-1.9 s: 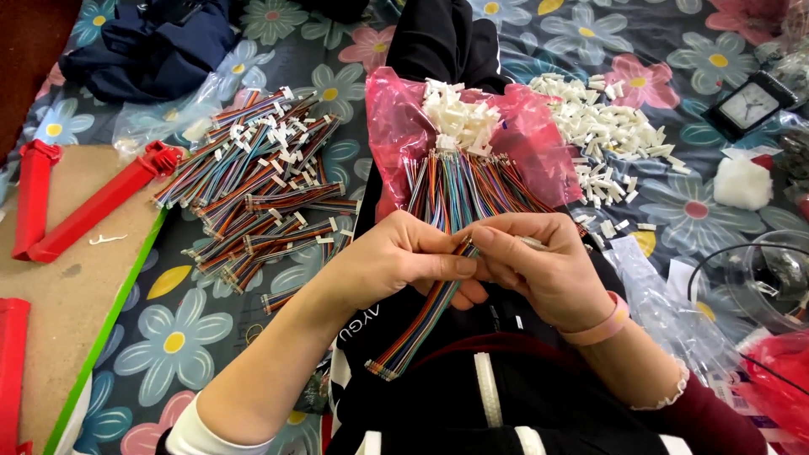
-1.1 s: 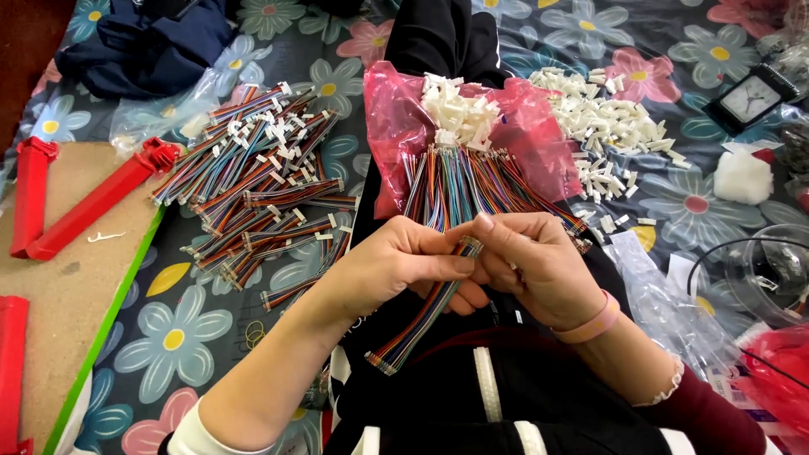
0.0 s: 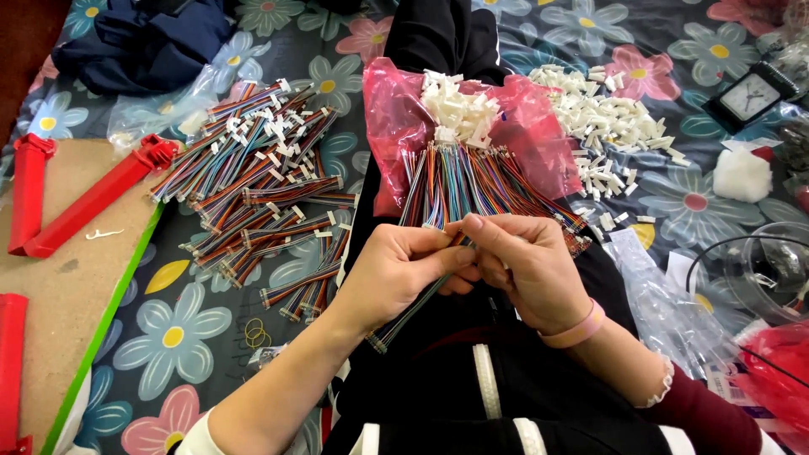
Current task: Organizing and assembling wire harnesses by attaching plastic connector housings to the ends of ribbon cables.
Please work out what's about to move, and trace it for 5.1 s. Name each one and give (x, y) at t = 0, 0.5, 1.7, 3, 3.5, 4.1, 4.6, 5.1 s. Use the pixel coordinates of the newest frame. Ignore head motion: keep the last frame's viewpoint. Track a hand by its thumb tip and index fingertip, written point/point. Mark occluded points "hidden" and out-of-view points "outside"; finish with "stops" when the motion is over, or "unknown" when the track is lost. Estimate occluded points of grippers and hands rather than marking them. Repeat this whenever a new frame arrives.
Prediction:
multicolored ribbon cable: (423, 296) (421, 291) (408, 304) (384, 300) stops
white plastic connector housing: hidden hidden (471, 246) (458, 265) (454, 264) stops
left hand: (476, 254)/(480, 257) (465, 241)/(469, 250) (462, 277)/(466, 279) (445, 294)/(447, 304) (442, 290)/(441, 299) (438, 289)/(437, 297) (439, 276)/(444, 288) (431, 277)/(440, 297)
right hand: (472, 214)/(454, 219) (499, 201)/(444, 213) (480, 240)/(469, 236) (465, 272)/(456, 268) (465, 272)/(449, 261) (460, 273)/(450, 264) (455, 262)/(453, 255) (449, 265)/(447, 259)

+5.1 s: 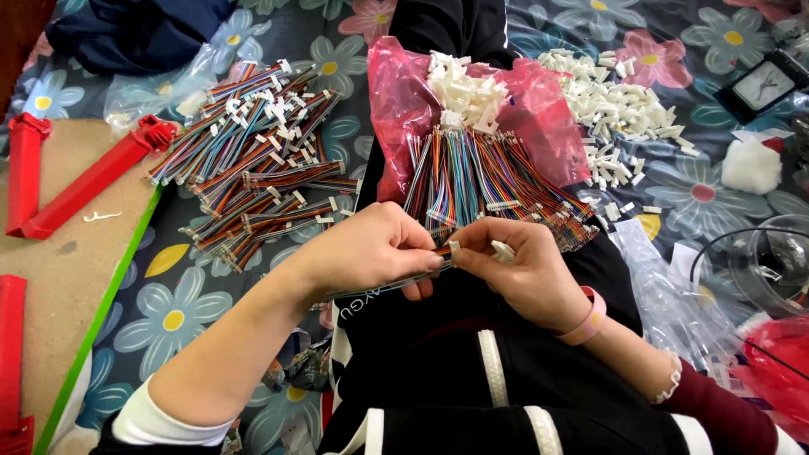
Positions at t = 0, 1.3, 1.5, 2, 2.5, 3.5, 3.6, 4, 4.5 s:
multicolored ribbon cable: (379, 287) (440, 245) (444, 236) (432, 252) (446, 228) (422, 231) (436, 236) (443, 238) (377, 213)
white plastic connector housing: (454, 248) (458, 237) (456, 234) (457, 235) (468, 223) (464, 224) (463, 226) (460, 230) (405, 202)
handful of white connector housings: (502, 250) (507, 236) (505, 234) (505, 234) (518, 224) stops
left hand: (434, 264)/(442, 285) (436, 248)/(439, 261) (443, 240)/(437, 255) (434, 231)/(427, 252) (441, 216)/(441, 220) (448, 232)/(442, 214) (440, 234)/(433, 235) (437, 236)/(434, 246) (385, 211)/(389, 215)
right hand: (452, 252)/(450, 246) (459, 239)/(454, 237) (459, 237)/(455, 233) (458, 241)/(454, 238) (470, 224)/(462, 222) (468, 230)/(462, 225) (468, 230)/(460, 226) (463, 235)/(455, 231) (465, 229)/(455, 219)

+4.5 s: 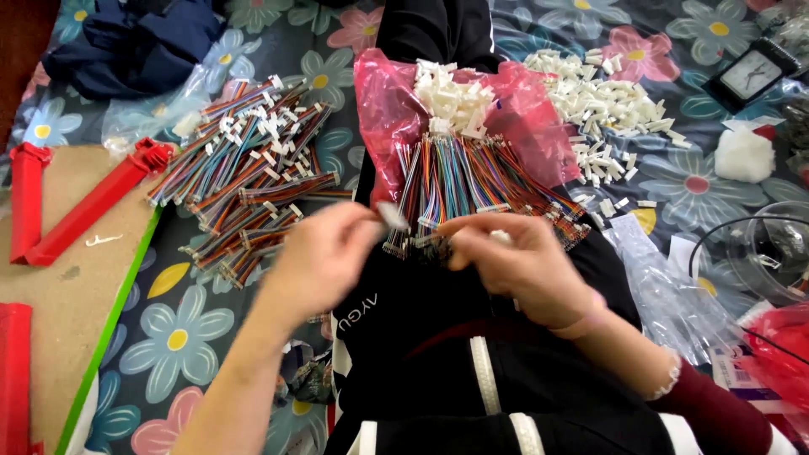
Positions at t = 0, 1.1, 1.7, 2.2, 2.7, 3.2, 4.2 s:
multicolored ribbon cable: hidden (536, 139) (475, 174) (466, 172) (457, 181) (444, 192) (441, 193)
left hand: (374, 226)/(378, 229) (451, 231)/(462, 224) (501, 237)/(479, 249) (485, 235)/(509, 232) (478, 232)/(496, 229) (480, 226)/(482, 234) (463, 203)/(471, 206)
right hand: (453, 240)/(444, 230) (590, 195)/(619, 242) (478, 268)/(488, 302) (478, 257)/(474, 276) (469, 268)/(474, 288) (465, 277)/(469, 296) (459, 274)/(467, 302)

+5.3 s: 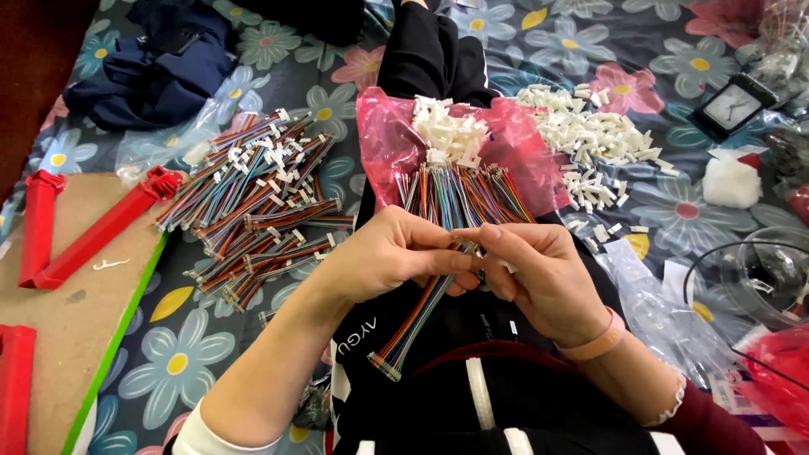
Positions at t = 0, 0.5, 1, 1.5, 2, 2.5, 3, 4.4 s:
multicolored ribbon cable: (422, 310) (415, 329) (430, 304) (427, 301) (425, 301) (420, 299) (421, 299) (406, 308)
left hand: (469, 265)/(472, 267) (489, 259)/(497, 264) (475, 257)/(485, 260) (472, 254)/(475, 258) (473, 259)/(476, 257) (462, 251)/(467, 250) (463, 254)/(467, 256) (453, 272)/(459, 275)
right hand: (482, 226)/(452, 228) (483, 223)/(473, 220) (481, 225)/(465, 238) (484, 225)/(467, 251) (481, 231)/(466, 247) (483, 235)/(465, 237) (481, 237)/(464, 246) (491, 221)/(455, 219)

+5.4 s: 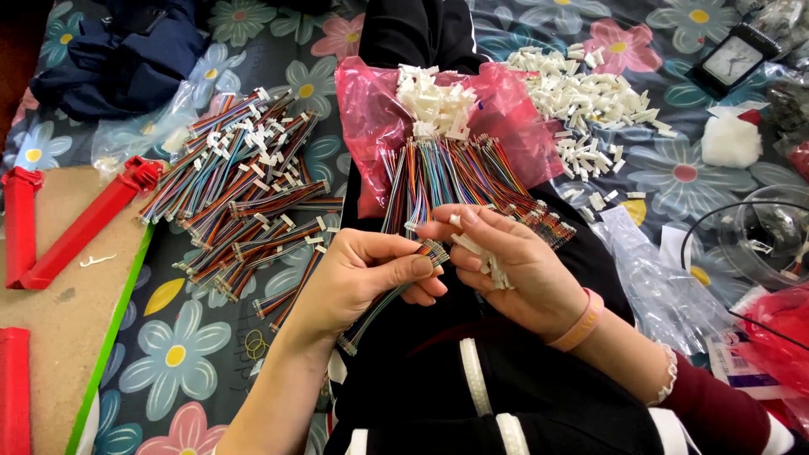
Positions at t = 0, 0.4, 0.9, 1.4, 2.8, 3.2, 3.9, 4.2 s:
multicolored ribbon cable: (389, 297) (384, 305) (378, 313) (372, 305) (368, 315) (370, 310) (410, 291) (423, 276)
white plastic connector housing: (455, 221) (444, 254) (437, 263) stops
handful of white connector housings: (488, 262) (482, 263) (484, 262) (507, 288) (484, 264) (479, 263) (477, 268) (481, 263)
left hand: (431, 267)/(440, 269) (436, 277)/(449, 276) (440, 296)/(446, 299) (431, 289)/(435, 294) (425, 292)/(426, 304) (425, 286)/(432, 299) stops
right hand: (463, 216)/(434, 215) (447, 267)/(422, 237) (447, 276)/(434, 265) (456, 275)/(444, 264) (443, 280)/(440, 268) (440, 277)/(439, 269) (435, 273)/(434, 266) (443, 273)/(442, 267)

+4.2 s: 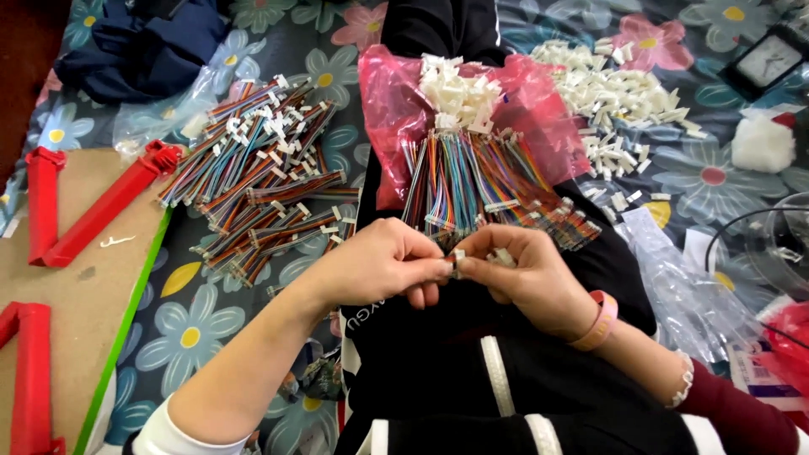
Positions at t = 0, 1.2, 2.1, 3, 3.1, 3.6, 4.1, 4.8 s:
multicolored ribbon cable: (442, 268) (445, 262) (274, 103) hidden hidden hidden hidden hidden
multicolored ribbon cable: hidden hidden hidden hidden (445, 114) (445, 197) (446, 214) (421, 185)
left hand: (445, 273)/(448, 295) (437, 260)/(445, 271) (267, 130)/(270, 93) (454, 138)/(473, 148) (401, 99)/(423, 104) (447, 252)/(449, 239) (388, 145)/(398, 127) (476, 229)/(489, 234)
right hand: (462, 266)/(461, 260) (461, 259)/(458, 251) (582, 168)/(554, 188) (555, 192)/(528, 199) (541, 201)/(514, 212) (460, 231)/(467, 253) (461, 270)/(431, 271) (463, 245)/(449, 250)

